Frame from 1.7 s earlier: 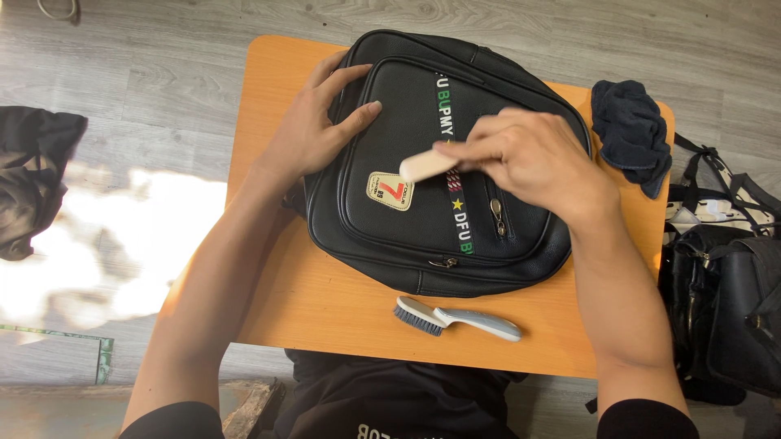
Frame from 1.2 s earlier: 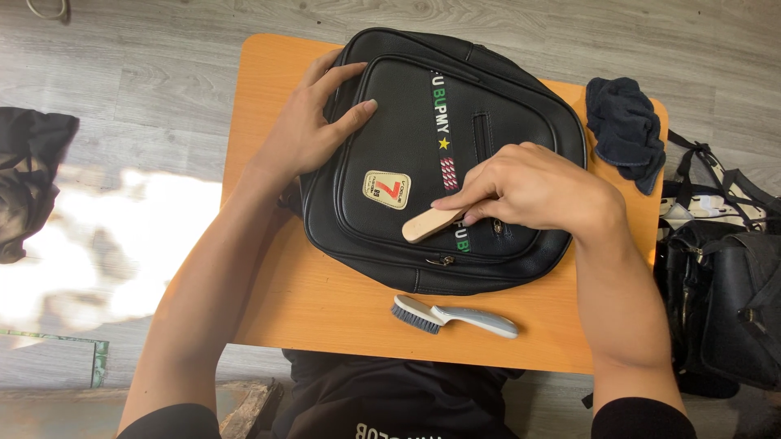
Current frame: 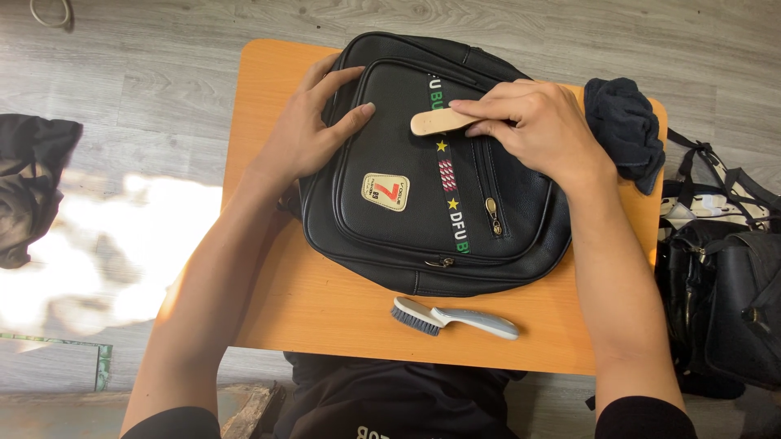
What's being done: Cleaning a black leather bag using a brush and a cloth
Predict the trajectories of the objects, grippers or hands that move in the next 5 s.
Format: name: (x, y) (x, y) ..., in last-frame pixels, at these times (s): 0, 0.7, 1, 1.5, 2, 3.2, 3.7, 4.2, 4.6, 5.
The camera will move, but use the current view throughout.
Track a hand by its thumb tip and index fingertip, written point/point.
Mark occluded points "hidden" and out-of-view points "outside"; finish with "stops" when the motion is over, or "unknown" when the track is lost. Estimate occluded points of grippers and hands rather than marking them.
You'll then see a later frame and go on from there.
wooden brush: (449, 119) (442, 120) (438, 130) (437, 135) (433, 151) (454, 196) (461, 198) (463, 212) (369, 230) (394, 227)
right hand: (469, 126)/(455, 106) (451, 138)/(448, 111) (458, 141)/(443, 122) (458, 140)/(446, 128) (447, 165)/(459, 155) (475, 211)/(489, 209) (488, 218)/(496, 210) (496, 224)/(500, 225) (401, 236)/(414, 235) (423, 235)/(430, 230)

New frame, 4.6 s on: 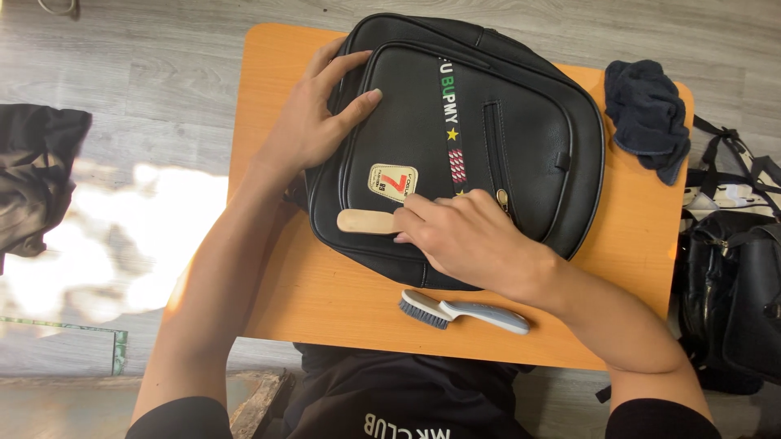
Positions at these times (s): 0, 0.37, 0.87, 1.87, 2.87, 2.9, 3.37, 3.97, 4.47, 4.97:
wooden brush: (376, 222) (402, 219) (386, 183) (407, 109) (419, 67) (406, 83) (410, 75) (397, 90) (399, 103) (433, 65)
left hand: (376, 95)/(371, 55) (375, 95)/(371, 54) (367, 86)/(370, 54) (355, 79)/(369, 56) stops
right hand: (409, 228)/(422, 228) (432, 227)/(439, 222) (405, 194)/(404, 174) (425, 131)/(420, 98) (445, 110)/(442, 64) (440, 114)/(433, 72) (442, 111)/(431, 65) (428, 120)/(418, 88) (426, 135)/(416, 103) (452, 99)/(453, 72)

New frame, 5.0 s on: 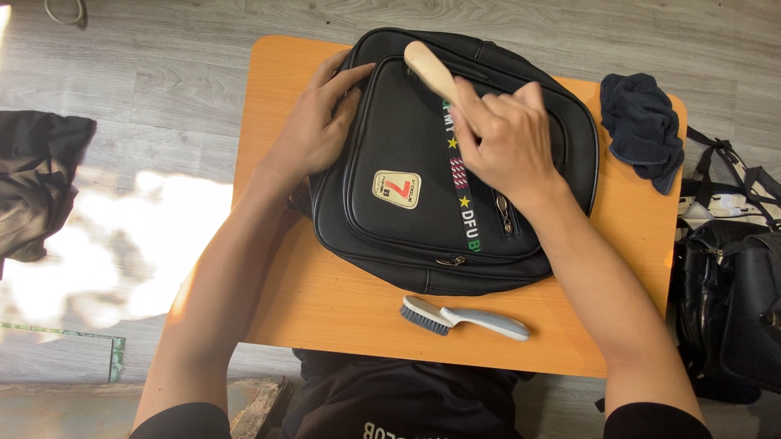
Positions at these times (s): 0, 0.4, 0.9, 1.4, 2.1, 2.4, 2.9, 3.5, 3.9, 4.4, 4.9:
wooden brush: (436, 76) (432, 114) (475, 92) (481, 82) (488, 132) (482, 122) (497, 178) (512, 185) (492, 215) (500, 196) (528, 181)
black leather backpack: (453, 162) (453, 162) (453, 162) (453, 162) (454, 160) (449, 140) stops
left hand: (357, 92)/(372, 66) (356, 92)/(371, 65) (357, 90)/(374, 66) (369, 94)/(356, 56) (361, 136)/(344, 155) (370, 95)/(348, 104) (374, 84)/(350, 87) stops
right hand: (454, 108)/(455, 83) (459, 143)/(452, 128) (497, 126)/(513, 118) (508, 106)/(516, 90) (528, 149)/(516, 140) (513, 146)/(508, 111) (518, 207)/(518, 184) (530, 217)/(525, 198) (516, 239)/(510, 213) (528, 219)/(522, 194) (553, 204)/(550, 183)

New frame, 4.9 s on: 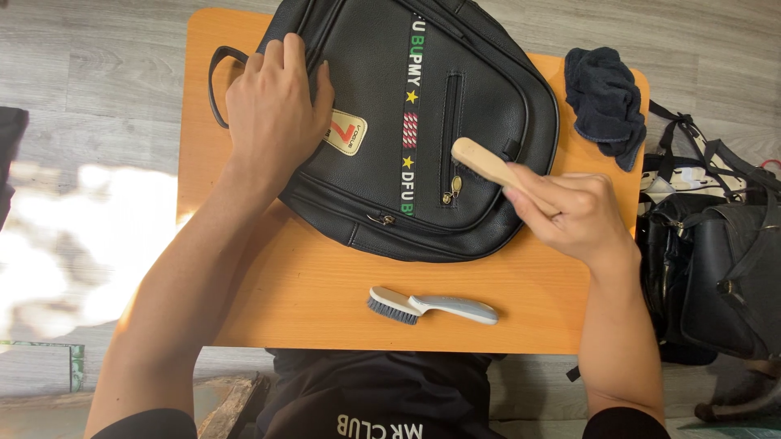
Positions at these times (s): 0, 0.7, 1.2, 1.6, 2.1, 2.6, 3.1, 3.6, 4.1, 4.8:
wooden brush: (488, 165) (504, 163) (486, 156) (450, 185) (482, 148) (446, 176) (482, 145) (451, 170) (462, 162) (469, 156)
right hand: (514, 188)/(510, 166) (531, 191)/(530, 166) (511, 182)/(507, 166) (473, 209)/(469, 182) (501, 171)/(501, 151) (467, 198)/(466, 175) (502, 169)/(502, 152) (473, 198)/(474, 176) (487, 185)/(485, 168) (492, 183)/(492, 164)

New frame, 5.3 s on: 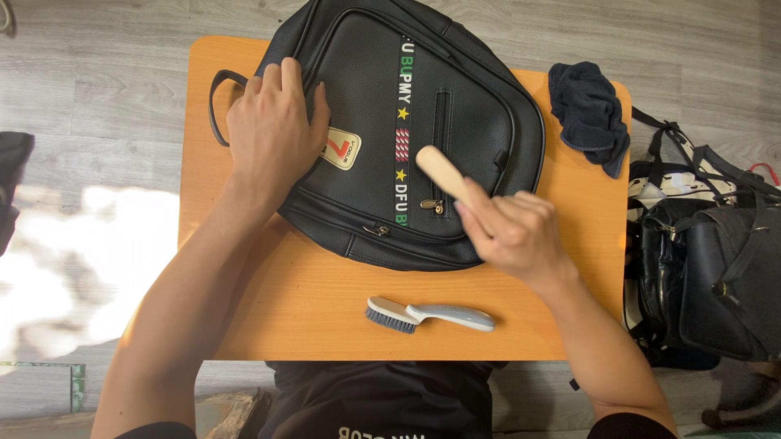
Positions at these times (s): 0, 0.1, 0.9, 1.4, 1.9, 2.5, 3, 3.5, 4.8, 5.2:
wooden brush: (448, 177) (443, 181) (469, 158) (433, 192) (471, 156) (468, 157) (436, 190) (469, 157) stops
right hand: (463, 203)/(465, 183) (464, 203)/(462, 188) (487, 181)/(488, 166) (455, 213)/(453, 194) (489, 181)/(488, 166) (486, 182)/(488, 164) (455, 213)/(455, 193) (484, 181)/(488, 167) stops

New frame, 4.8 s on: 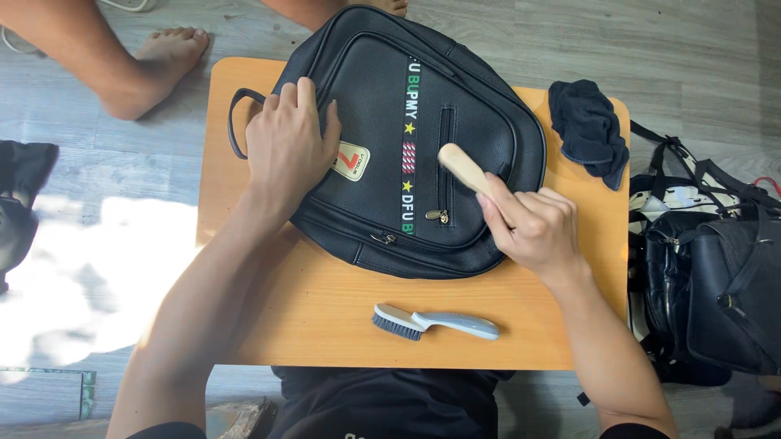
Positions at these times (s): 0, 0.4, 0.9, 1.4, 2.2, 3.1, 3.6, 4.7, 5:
wooden brush: (469, 172) (473, 169) (441, 200) (478, 166) (446, 194) (437, 97) (424, 106) (438, 102) (479, 105)
left hand: (333, 104)/(308, 108) (332, 104)/(306, 109) (331, 103)/(307, 109) (332, 109)/(309, 106) (332, 107)/(309, 104) (376, 146)/(373, 100) stops
right hand: (485, 194)/(486, 176) (485, 193)/(488, 175) (461, 219)/(459, 199) (494, 192)/(493, 177) (468, 220)/(460, 202) (451, 127)/(456, 103) (441, 131)/(453, 121) (448, 130)/(457, 99) (495, 130)/(501, 105)

